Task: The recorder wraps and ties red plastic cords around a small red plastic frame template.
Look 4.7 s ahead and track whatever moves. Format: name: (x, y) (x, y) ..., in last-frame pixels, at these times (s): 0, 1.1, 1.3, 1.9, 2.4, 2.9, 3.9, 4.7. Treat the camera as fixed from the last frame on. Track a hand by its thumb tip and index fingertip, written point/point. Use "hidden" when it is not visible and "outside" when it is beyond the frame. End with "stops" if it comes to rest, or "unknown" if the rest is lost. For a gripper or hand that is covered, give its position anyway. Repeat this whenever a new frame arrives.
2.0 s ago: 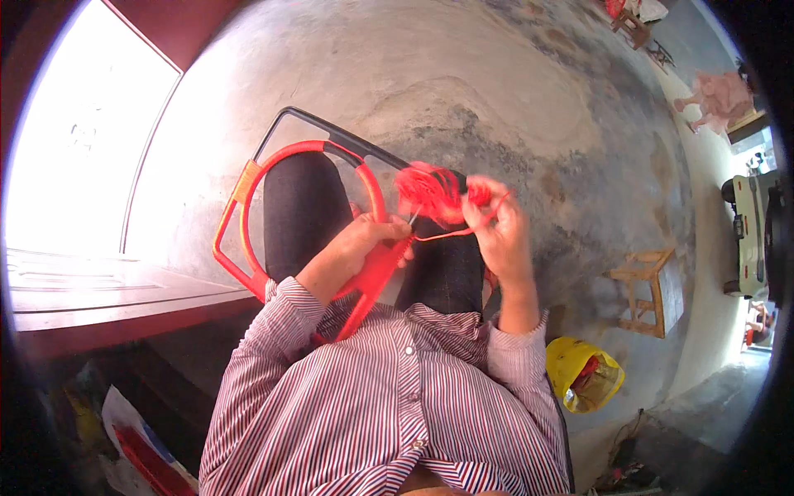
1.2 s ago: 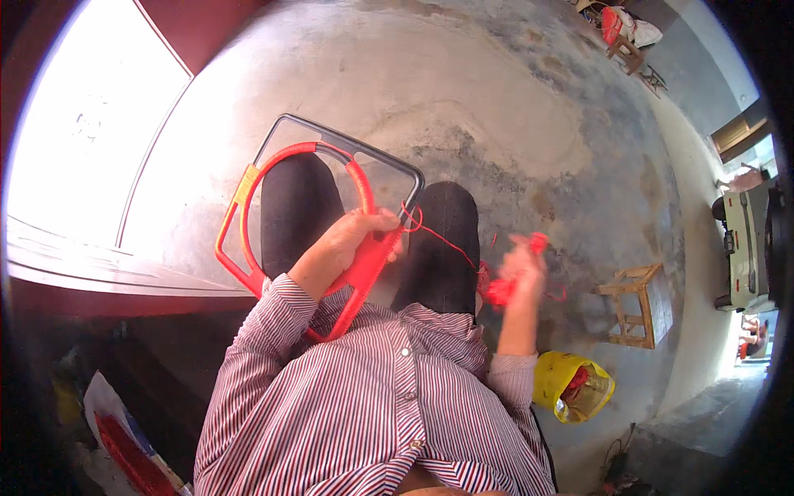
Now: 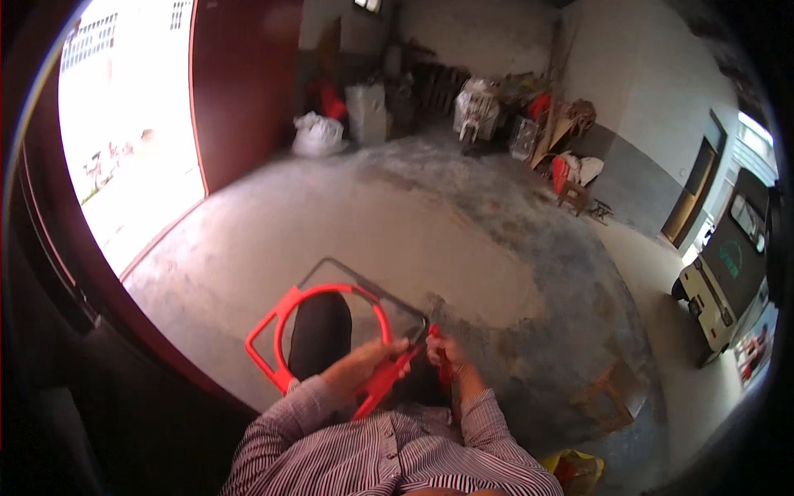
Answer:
bundle of red plastic cord: (440, 355) (410, 316) (404, 332) (403, 325) (409, 349) (552, 352) (431, 375) (421, 387)
left hand: (405, 341)/(408, 353) (373, 333)/(376, 319) (377, 333)/(384, 318) (380, 336)/(391, 337) (393, 348)/(393, 352) (386, 333)/(384, 337) (380, 330)/(384, 336) (391, 344)/(390, 350)
right hand: (430, 338)/(431, 346) (420, 316)/(419, 311) (400, 333)/(397, 325) (412, 346)/(419, 342) (397, 349)/(397, 333) (565, 342)/(562, 343) (417, 373)/(422, 369) (401, 374)/(394, 360)

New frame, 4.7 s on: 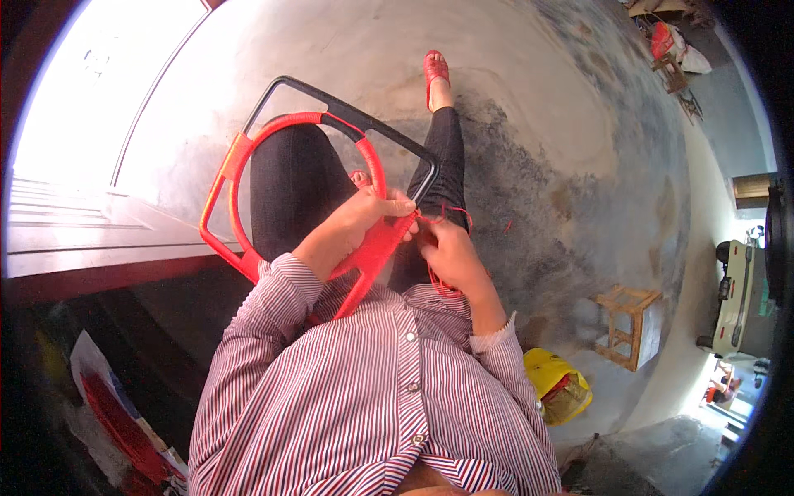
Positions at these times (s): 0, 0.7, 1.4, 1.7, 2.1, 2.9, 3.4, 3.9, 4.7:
bundle of red plastic cord: (443, 267) (451, 212) (504, 300) (486, 196) (428, 177) (561, 296) (453, 238) (521, 241) (431, 183)
left hand: (411, 204)/(410, 211) (411, 202)/(410, 206) (401, 176)/(397, 175) (397, 187)/(398, 176) (389, 187)/(394, 163) (407, 197)/(405, 200) (407, 198)/(407, 204) (399, 193)/(399, 196) (407, 205)/(404, 201)
right hand: (421, 241)/(415, 219) (471, 236)/(475, 223) (499, 295)/(503, 296) (488, 204)/(490, 189) (418, 174)/(428, 149) (577, 289)/(584, 275) (441, 226)/(442, 222) (524, 226)/(519, 214) (458, 198)/(462, 186)

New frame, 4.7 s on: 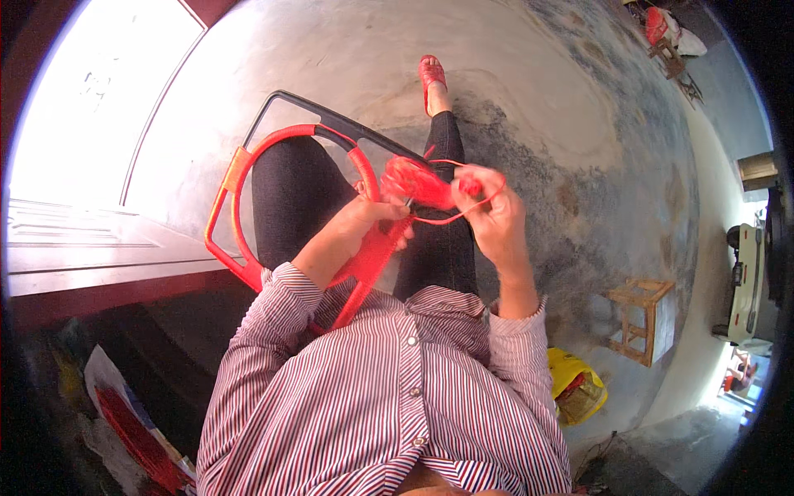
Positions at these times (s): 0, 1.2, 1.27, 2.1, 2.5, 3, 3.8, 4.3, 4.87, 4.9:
bundle of red plastic cord: (427, 186) (446, 163) (442, 162) (469, 236) (561, 275) (446, 236) (430, 241) (428, 198) (580, 278) (576, 278)
left hand: (405, 210)/(402, 205) (379, 191)/(376, 163) (380, 192)/(384, 169) (390, 191)/(396, 193) (403, 204)/(403, 201) (403, 202)/(399, 199) (390, 190)/(394, 199) (393, 195)/(408, 207) (391, 187)/(395, 196) (391, 187)/(394, 196)
right hand: (454, 199)/(458, 186) (403, 191)/(406, 181) (399, 196)/(401, 179) (486, 229)/(483, 222) (593, 267)/(587, 240) (437, 228)/(436, 224) (420, 247)/(415, 227) (417, 183)/(421, 163) (609, 255)/(598, 267) (608, 256)/(598, 268)

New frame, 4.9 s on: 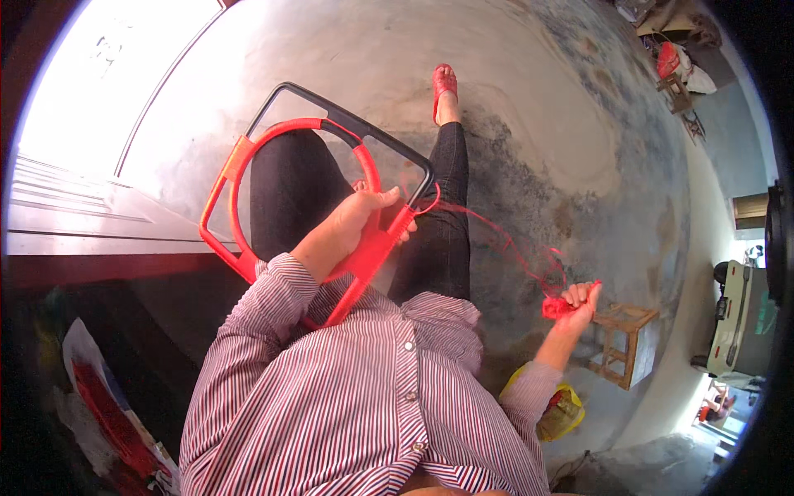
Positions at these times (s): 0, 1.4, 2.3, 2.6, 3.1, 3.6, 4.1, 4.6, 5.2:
red and black plastic frame: (315, 201) (317, 208) (319, 200) (317, 195) (318, 184) (319, 185) (311, 196) stops
bundle of red plastic cord: (567, 301) (471, 197) (406, 166) (406, 166) (391, 170) (397, 132) (418, 131) (413, 163) (420, 162)
left hand: (397, 191)/(399, 201) (388, 203)/(398, 180) (380, 194)/(405, 197) (372, 191)/(396, 197) (376, 190)/(396, 202) (376, 183)/(398, 194) (365, 175)/(378, 171) (390, 186)/(386, 181) (396, 197)/(401, 195)
right hand: (600, 282)/(589, 294) (418, 196)/(418, 177) (438, 184)/(435, 184) (410, 156)/(410, 157) (380, 179)/(389, 172) (394, 150)/(399, 142) (426, 170)/(426, 151) (415, 190)/(417, 182) (419, 206)/(420, 200)

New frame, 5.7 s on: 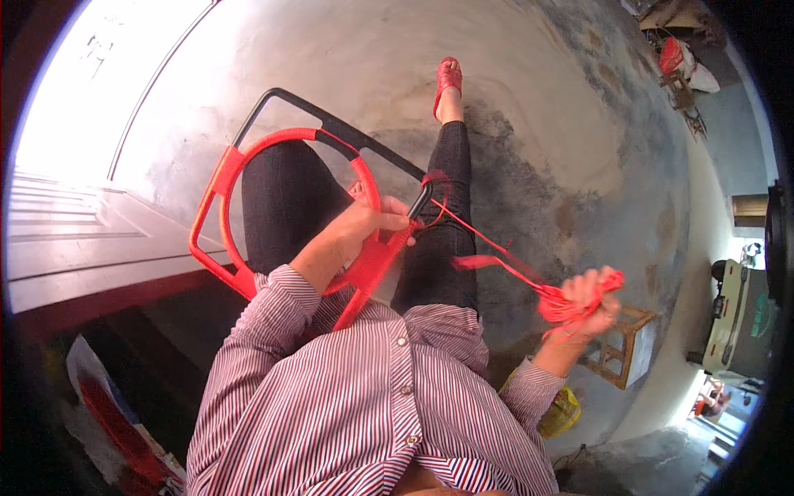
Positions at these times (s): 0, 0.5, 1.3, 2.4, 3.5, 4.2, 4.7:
red and black plastic frame: (308, 207) (310, 213) (324, 212) (425, 194) (439, 222) stops
bundle of red plastic cord: (574, 296) (442, 253) (513, 369) (523, 352) (472, 220) (534, 334) (510, 317)
left hand: (406, 223)/(410, 214) (412, 228)/(414, 219) (411, 215)/(405, 226) (459, 199)/(446, 204) (450, 186)/(441, 193) (459, 197)/(455, 211) (449, 209)/(447, 210)
right hand: (607, 293)/(603, 285) (436, 237)/(436, 232) (548, 349)/(528, 317) (530, 324)/(519, 306) (459, 222)/(468, 202) (539, 326)/(534, 332) (513, 307)/(507, 312)

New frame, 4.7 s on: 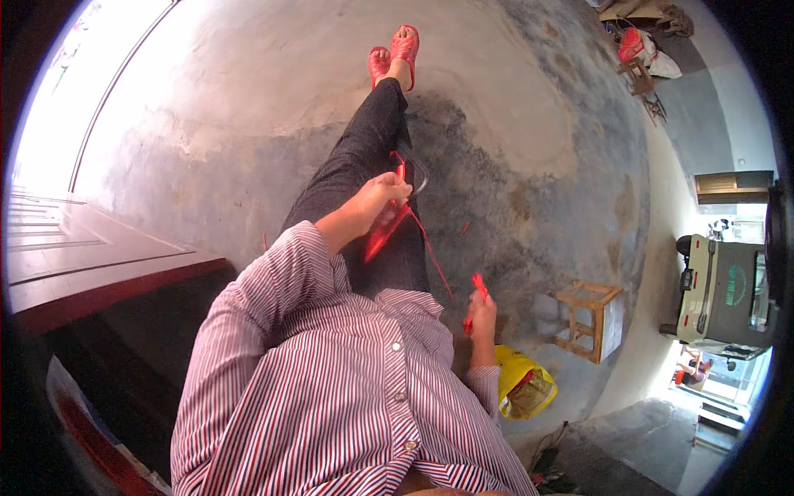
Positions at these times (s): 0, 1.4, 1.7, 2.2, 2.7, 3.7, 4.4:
red and black plastic frame: (393, 206) (401, 205) (401, 211) (397, 212) (396, 211) (400, 209) (407, 192)
bundle of red plastic cord: (476, 301) (559, 333) (481, 271) (439, 248) (451, 219) (493, 322) (422, 241)
left hand: (407, 196)/(405, 197) (420, 208)/(416, 193) (418, 212)/(415, 199) (414, 215)/(414, 199) (408, 167)/(412, 182) (418, 186)/(415, 192) (420, 214)/(430, 207)
right hand: (479, 292)/(473, 297) (580, 333)/(592, 313) (488, 248)/(489, 237) (430, 237)/(434, 234) (454, 215)/(453, 210) (507, 304)/(499, 312) (433, 243)/(409, 247)

